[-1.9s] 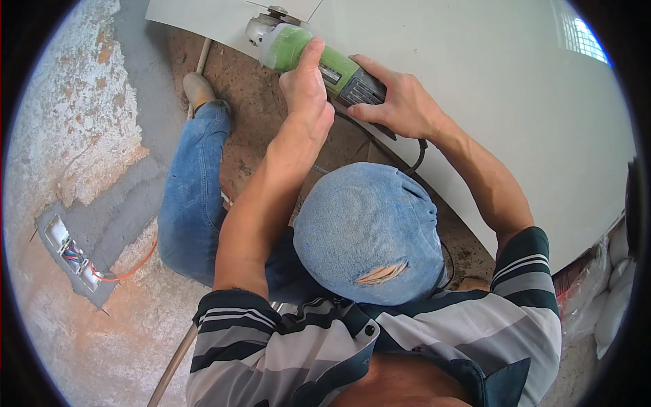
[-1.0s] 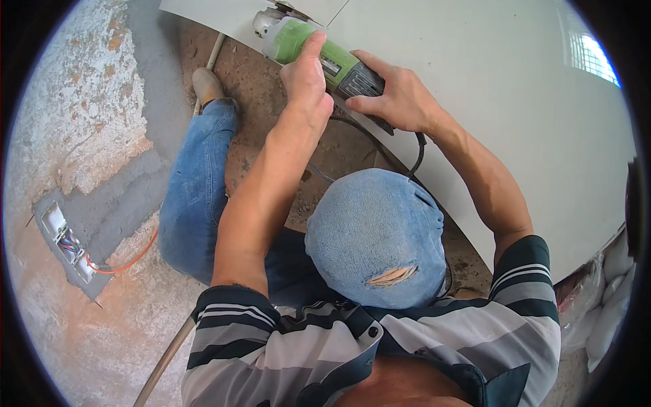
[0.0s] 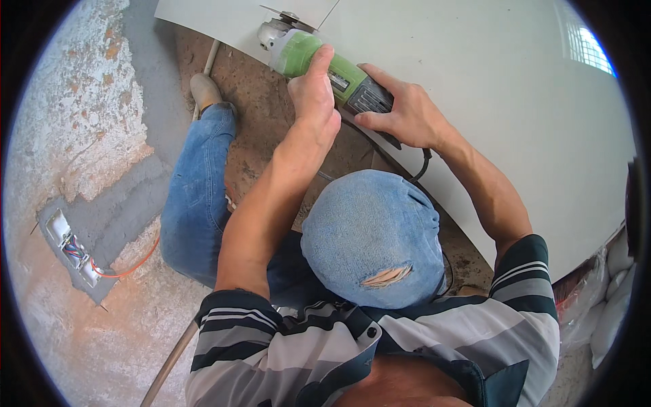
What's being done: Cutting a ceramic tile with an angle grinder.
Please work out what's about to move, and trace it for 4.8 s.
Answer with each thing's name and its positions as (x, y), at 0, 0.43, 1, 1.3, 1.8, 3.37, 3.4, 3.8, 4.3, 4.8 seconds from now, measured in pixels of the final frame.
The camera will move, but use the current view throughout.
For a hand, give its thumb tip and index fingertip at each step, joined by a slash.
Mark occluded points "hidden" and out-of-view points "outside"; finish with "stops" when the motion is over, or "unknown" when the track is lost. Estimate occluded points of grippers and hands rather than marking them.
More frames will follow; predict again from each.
green and black angle grinder: (325, 67) (325, 67) (322, 62) (317, 58) (312, 55) (111, 43) (83, 66) hidden hidden hidden
left hand: (325, 47)/(323, 49) (326, 46)/(325, 50) (321, 43)/(320, 47) (316, 38)/(314, 41) (311, 35)/(310, 39) (87, 15)/(119, 0) unknown
right hand: (362, 119)/(363, 71) (362, 120)/(363, 71) (358, 114)/(360, 68) (350, 107)/(353, 62) (345, 105)/(353, 58) (229, 159)/(244, 82) (232, 202)/(245, 141) outside outside unknown

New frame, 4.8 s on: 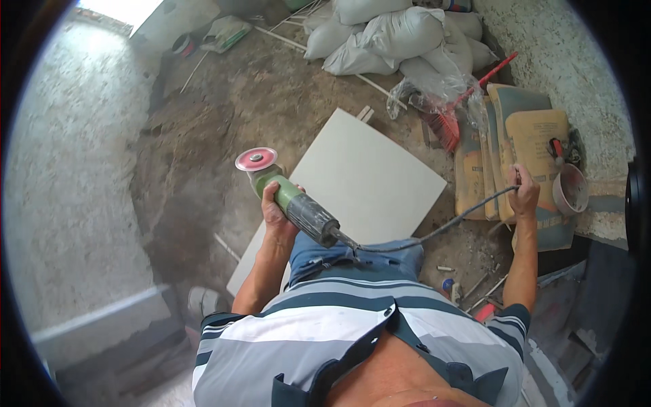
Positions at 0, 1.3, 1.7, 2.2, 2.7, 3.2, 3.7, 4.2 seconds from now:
green and black angle grinder: (289, 199) (252, 193) (232, 244) (231, 272) (272, 286) (318, 298) (327, 300) (328, 299)
left hand: (274, 183)/(287, 181) (263, 198)/(263, 202) (234, 255)/(245, 257) (225, 278)/(240, 275) (264, 289)/(277, 286) (313, 305)/(324, 303) (323, 306)/(330, 304) (325, 307)/(331, 304)
right hand: (512, 169)/(513, 172) (167, 240)/(170, 248) (182, 230)/(189, 253) (199, 252)/(216, 267) (249, 268)/(261, 278) (254, 313)/(253, 322) stops

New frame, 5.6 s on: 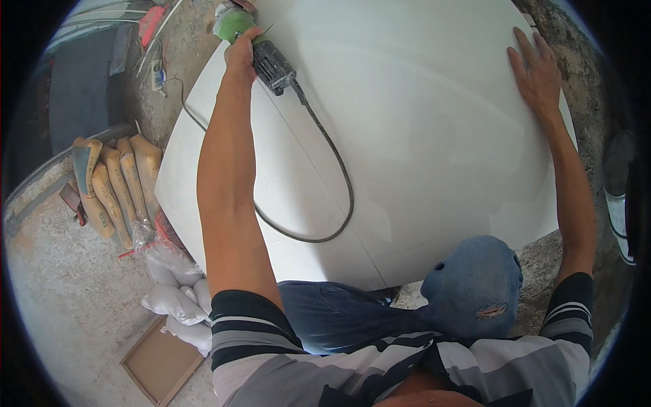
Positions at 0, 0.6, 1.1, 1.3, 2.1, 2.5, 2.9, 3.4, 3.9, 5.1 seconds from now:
green and black angle grinder: (255, 46) (260, 47) (262, 48) (263, 49) (263, 55) (266, 55) (259, 53) (255, 47) (256, 47) (260, 51)
left hand: (261, 29)/(256, 33) (263, 30)/(260, 36) (267, 31)/(264, 37) (267, 32)/(264, 39) (268, 37)/(265, 42) (270, 38)/(267, 43) (266, 35)/(262, 39) (260, 27)/(262, 30) (262, 30)/(260, 32) (268, 32)/(265, 36)

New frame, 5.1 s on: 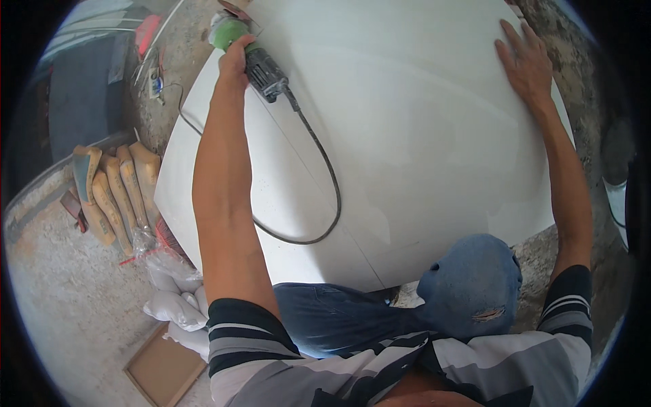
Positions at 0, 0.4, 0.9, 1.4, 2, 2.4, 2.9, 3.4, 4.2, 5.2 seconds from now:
green and black angle grinder: (249, 56) (252, 53) (255, 55) (252, 56) (254, 57) (253, 57) (255, 58) (257, 55) (202, 174) (244, 137)
left hand: (256, 37)/(254, 41) (256, 37)/(254, 41) (258, 38)/(255, 43) (258, 38)/(255, 44) (256, 38)/(256, 42) (258, 39)/(257, 43) (261, 39)/(259, 44) (263, 38)/(261, 44) (193, 167)/(214, 156) (255, 130)/(252, 119)

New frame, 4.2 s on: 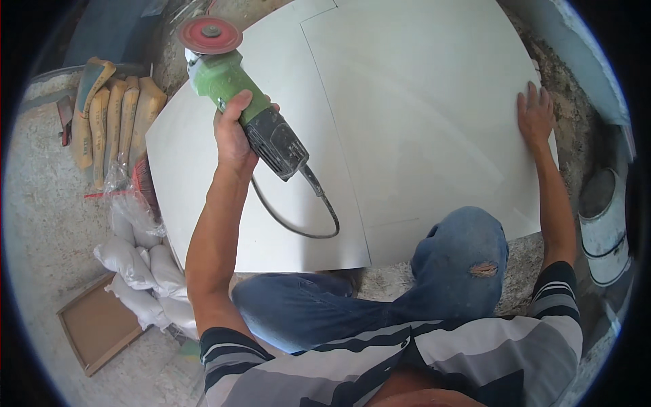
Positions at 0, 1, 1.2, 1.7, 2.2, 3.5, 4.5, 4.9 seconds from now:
green and black angle grinder: (245, 103) (288, 92) (295, 86) (297, 62) (296, 60) (294, 57) (299, 71) (302, 79)
left hand: (245, 90)/(261, 93) (303, 88)/(297, 81) (313, 86)/(303, 81) (312, 61)/(307, 59) (311, 57)/(306, 55) (310, 54)/(307, 54) (315, 67)/(312, 66) (318, 76)/(314, 76)
right hand: (522, 96)/(531, 83) (298, 147)/(313, 99) (301, 136)/(317, 91) (299, 108)/(318, 70) (296, 104)/(316, 65) (294, 102)/(317, 64) (298, 117)/(319, 78) (301, 128)/(322, 88)

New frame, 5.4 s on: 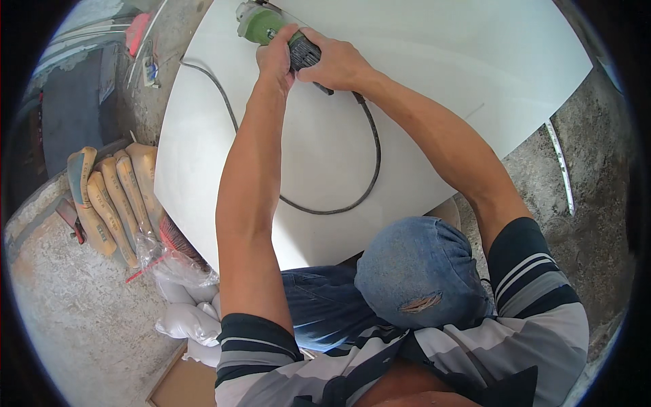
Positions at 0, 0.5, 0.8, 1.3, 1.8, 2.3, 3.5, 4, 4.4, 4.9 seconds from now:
green and black angle grinder: (279, 36) (287, 41) (291, 45) (298, 52) (307, 56) (314, 61) (335, 81) (344, 91) (356, 101) (361, 106)
left hand: (293, 25)/(290, 31) (301, 30)/(295, 36) (306, 34)/(299, 39) (314, 40)/(306, 44) (323, 45)/(313, 49) (329, 52)/(321, 55) (350, 71)/(335, 73) (361, 82)/(341, 81) (373, 94)/(350, 91) (378, 100)/(355, 96)
right hand: (305, 77)/(306, 31) (315, 84)/(314, 37) (319, 90)/(318, 42) (327, 97)/(327, 48) (335, 104)/(335, 55) (343, 112)/(342, 61) (364, 137)/(364, 81) (373, 147)/(372, 90) (383, 159)/(384, 102) (390, 163)/(390, 104)

